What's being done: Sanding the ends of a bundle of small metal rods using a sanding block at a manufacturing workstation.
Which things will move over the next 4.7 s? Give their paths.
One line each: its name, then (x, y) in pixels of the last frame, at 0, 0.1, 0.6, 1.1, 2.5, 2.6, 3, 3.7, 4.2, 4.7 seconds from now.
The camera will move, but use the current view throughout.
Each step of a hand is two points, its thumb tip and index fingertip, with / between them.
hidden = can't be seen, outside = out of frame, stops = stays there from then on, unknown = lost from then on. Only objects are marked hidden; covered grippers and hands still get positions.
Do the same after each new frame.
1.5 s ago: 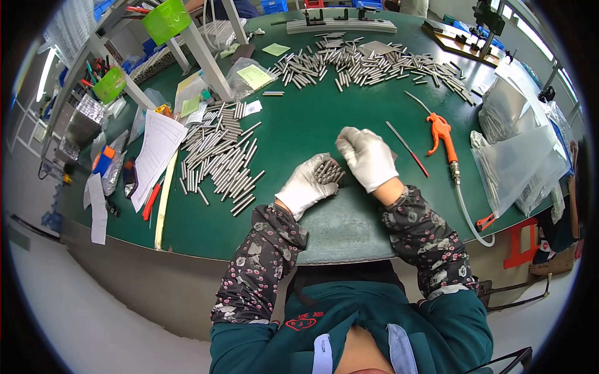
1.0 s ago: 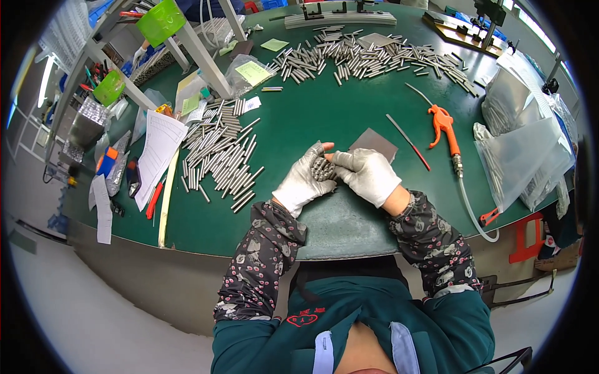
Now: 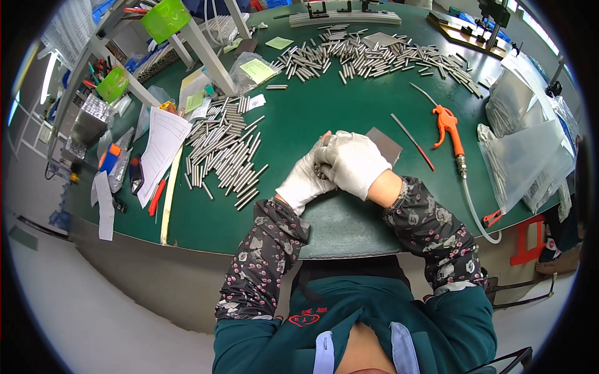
brown sanding block: (382, 148) (382, 148) (382, 148) (370, 138) (380, 137) (379, 149) stops
left hand: (343, 181)/(330, 131) (344, 182)/(333, 140) (344, 183)/(340, 152) (339, 186)/(340, 162) (340, 186)/(339, 161) (341, 185)/(340, 162) (341, 185)/(338, 158) (338, 192)/(321, 135) (331, 196)/(313, 132) (331, 193)/(306, 130)
right hand: (327, 166)/(326, 160) (329, 163)/(328, 159) (334, 156)/(335, 150) (369, 170)/(366, 135) (381, 158)/(379, 132) (383, 165)/(383, 142) (416, 139)/(422, 133) (340, 181)/(337, 160) (331, 179)/(329, 164) (326, 179)/(324, 162)

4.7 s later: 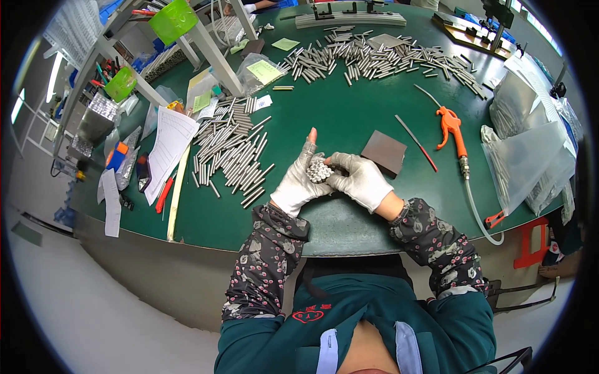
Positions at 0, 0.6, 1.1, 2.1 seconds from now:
brown sanding block: (384, 153) (376, 149) (345, 158) (383, 153)
left hand: (334, 192)/(310, 131) (336, 185)/(318, 131) (337, 182)/(317, 131) (332, 178)/(320, 129)
right hand: (329, 179)/(327, 163) (371, 162)/(379, 131) (353, 180)/(347, 153) (312, 180)/(326, 147)

